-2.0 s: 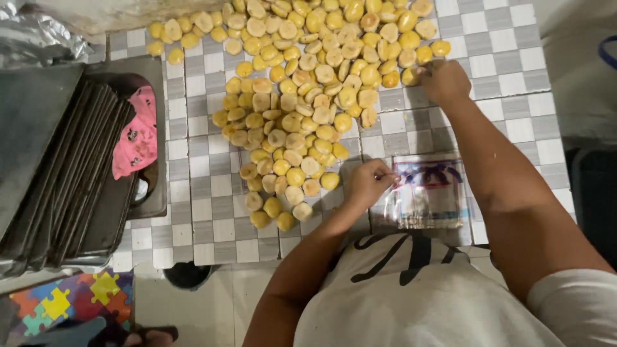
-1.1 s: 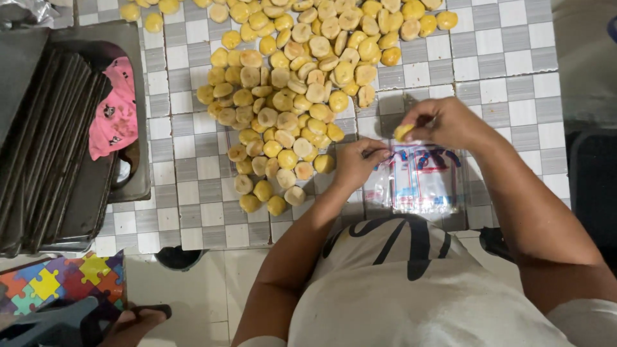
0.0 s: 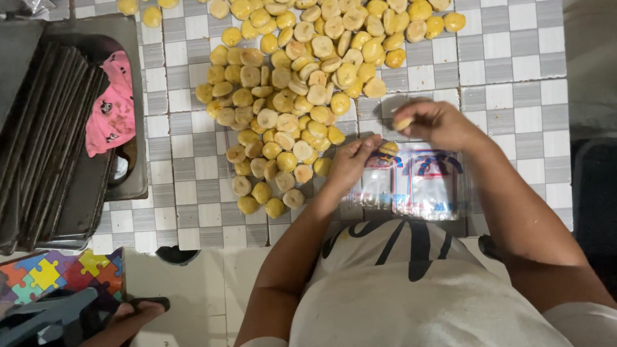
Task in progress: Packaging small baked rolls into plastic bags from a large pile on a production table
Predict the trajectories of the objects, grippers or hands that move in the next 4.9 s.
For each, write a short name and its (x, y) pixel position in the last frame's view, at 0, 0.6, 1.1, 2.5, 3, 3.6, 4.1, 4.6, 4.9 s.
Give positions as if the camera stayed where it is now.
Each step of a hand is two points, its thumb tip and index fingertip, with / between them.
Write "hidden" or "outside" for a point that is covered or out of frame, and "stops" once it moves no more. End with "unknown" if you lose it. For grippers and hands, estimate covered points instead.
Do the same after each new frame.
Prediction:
clear printed plastic bag: (390, 177) (386, 178) (386, 147) (388, 155) (387, 160) (378, 167) (379, 141) (378, 150) (394, 149)
small yellow roll: (389, 148) (386, 160) (394, 153) (398, 171) (399, 171) (387, 178) hidden hidden hidden
small yellow roll: (403, 122) (381, 149) (377, 157) (381, 170) (381, 172) (367, 185) (369, 161) (379, 177) (393, 181)
small yellow roll: (374, 88) (374, 88) (374, 88) (427, 104) (387, 133) (381, 143) hidden hidden hidden
left hand: (370, 141)/(380, 138) (368, 140)/(379, 140) (357, 113)/(377, 107) (375, 156)/(376, 149) (377, 159)/(374, 144) (373, 145)/(372, 135) (364, 123)/(359, 109) (376, 144)/(366, 117) (380, 144)/(374, 122)
right hand: (404, 133)/(393, 120) (389, 151)/(386, 146) (389, 163)/(375, 139) (419, 114)/(408, 100) (385, 133)/(380, 119) (379, 129)/(376, 107) (386, 162)/(380, 138) (388, 170)/(385, 138) (404, 157)/(403, 131)

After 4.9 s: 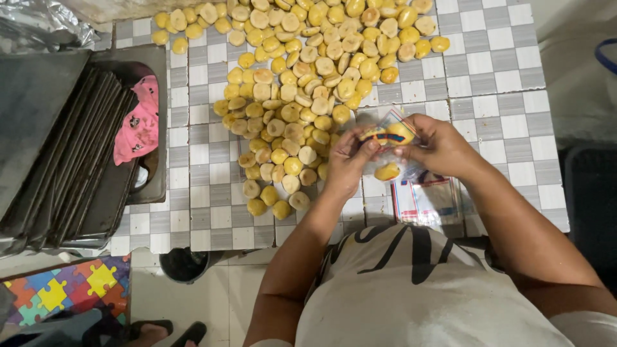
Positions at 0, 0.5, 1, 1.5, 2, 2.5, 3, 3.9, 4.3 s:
clear printed plastic bag: (388, 147) (413, 148) (463, 158) (482, 146) (472, 137) (469, 147) (456, 154) (420, 124) (423, 126)
small yellow roll: (388, 173) (412, 173) hidden hidden hidden hidden hidden hidden hidden
small yellow roll: (440, 44) (440, 44) (440, 44) (440, 44) (440, 44) (440, 44) (440, 44) (445, 41) (425, 113)
left hand: (374, 140)/(369, 122) (398, 137)/(399, 134) (467, 160)/(430, 118) (457, 158)/(446, 144) (467, 169)/(449, 163) (476, 175)/(452, 139) (441, 143)/(431, 148) (413, 119)/(406, 120) (414, 104)/(420, 113)
right hand: (397, 154)/(396, 131) (419, 154)/(420, 135) (464, 163)/(464, 140) (490, 147)/(486, 146) (468, 158)/(469, 145) (469, 170)/(468, 156) (461, 152)/(453, 157) (444, 52)/(443, 39) (431, 107)/(424, 110)

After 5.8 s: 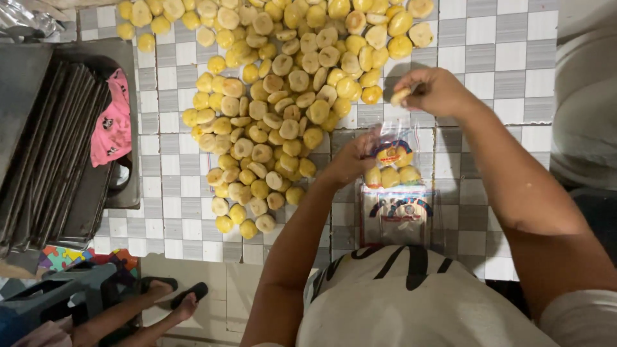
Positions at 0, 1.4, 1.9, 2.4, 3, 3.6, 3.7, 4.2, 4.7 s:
clear printed plastic bag: (393, 157) (383, 151) (390, 152) (408, 152) (415, 152) (465, 128) (474, 115) (486, 92) (497, 86)
left hand: (382, 164)/(387, 131) (364, 129)/(374, 119) (378, 140)/(377, 133) (392, 176)/(394, 174) (402, 177)/(402, 175) (458, 112)/(454, 110) (463, 95)/(458, 92) (463, 73)/(462, 58) (378, 206)/(372, 178)
right hand: (406, 104)/(397, 90) (385, 165)/(375, 136) (393, 160)/(388, 139) (419, 177)/(401, 173) (427, 177)/(414, 156) (498, 120)/(493, 127) (503, 91)/(502, 102) (452, 122)/(470, 84) (440, 124)/(465, 75)

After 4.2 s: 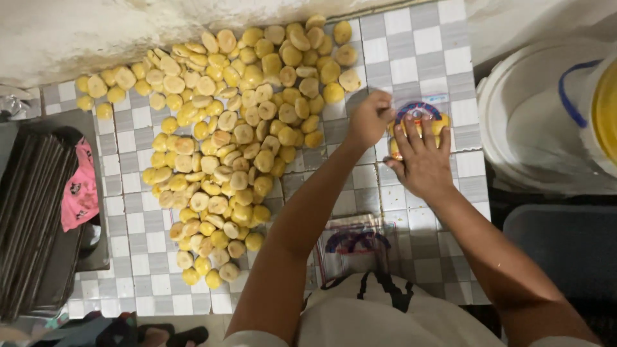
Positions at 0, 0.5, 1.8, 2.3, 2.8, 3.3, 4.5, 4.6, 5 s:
clear printed plastic bag: (357, 246) (358, 248) (339, 215) (322, 200) (322, 203) (321, 203) (299, 198) (290, 204) (292, 187)
small yellow roll: hidden hidden (328, 187) (341, 184) (340, 193) (340, 193) hidden hidden hidden
small golden roll: (313, 139) (313, 139) (313, 139) (312, 136) (321, 191) (326, 201) hidden hidden hidden
small yellow roll: hidden hidden hidden (306, 129) (306, 129) (304, 132) (298, 215) (284, 222) (274, 199)
left hand: (396, 110)/(393, 96) (334, 242)/(325, 215) (322, 194)/(324, 190) (311, 182)/(317, 177) (310, 182)/(314, 178) (307, 184)/(314, 180) (298, 217)/(286, 168) (319, 212)/(308, 179) (315, 196)/(317, 189)
right hand: (386, 160)/(397, 124) (374, 163)/(388, 118) (331, 193)/(327, 186) (308, 148)/(318, 135) (325, 194)/(318, 185) (313, 140)/(319, 124) (316, 176)/(313, 175) (308, 178)/(302, 175) (315, 178)/(310, 178)

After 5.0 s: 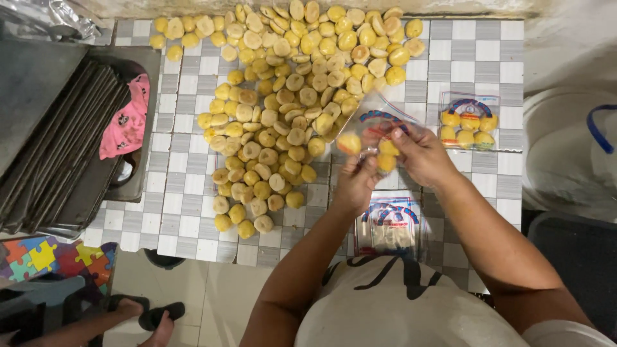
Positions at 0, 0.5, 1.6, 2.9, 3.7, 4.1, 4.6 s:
clear printed plastic bag: (372, 133) (374, 146) (365, 160) (377, 163) (377, 167) (379, 156) (379, 156)
small yellow roll: (395, 75) (395, 75) (395, 75) (394, 73) (389, 133) (381, 151) (382, 148)
small pale roll: hidden hidden hidden (382, 59) (382, 59) (382, 59) (397, 84)
left hand: (374, 158)/(375, 154) (395, 168)/(384, 150) (365, 164)/(361, 161) (367, 155)/(366, 153) (367, 154)/(368, 155) (366, 145)/(375, 148) (362, 142)/(373, 140)
right hand: (391, 131)/(384, 132) (374, 151)/(378, 140) (376, 179)/(378, 150) (402, 74)/(408, 67) (391, 140)/(386, 131) (385, 105)/(386, 103) (397, 102)/(399, 89)

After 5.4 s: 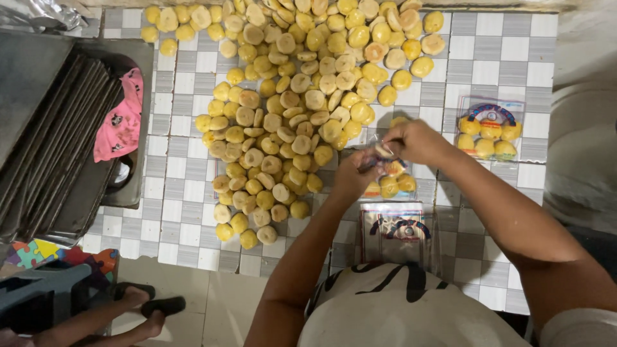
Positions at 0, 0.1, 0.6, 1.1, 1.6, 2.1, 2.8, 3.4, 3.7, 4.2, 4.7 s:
clear printed plastic bag: (389, 172) (390, 173) (392, 177) (401, 163) (401, 163) (401, 163) (401, 163) (401, 163) (401, 163) (401, 163) hidden
pile of small yellow rolls: (289, 114) (289, 114) (289, 114) (289, 101) (289, 105) (284, 109) (308, 112) (290, 164) (291, 150) (288, 158) (309, 154)
left hand: (385, 170)/(377, 148) (383, 169)/(372, 147) (377, 167)/(374, 159) (342, 173)/(333, 157) (341, 215)/(311, 196) (407, 215)/(399, 185) (270, 4)/outside (253, 97)/(246, 62) (171, 13)/outside (255, 58)/(246, 29) (250, 22)/(239, 5)
right hand: (386, 152)/(384, 146) (389, 159)/(383, 152) (382, 162)/(378, 161) (406, 37)/(421, 21) (371, 87)/(378, 64) (337, 115)/(340, 95) (347, 11)/outside (333, 108)/(342, 83) (315, 9)/outside (262, 95)/(260, 62) (378, 25)/(391, 11)

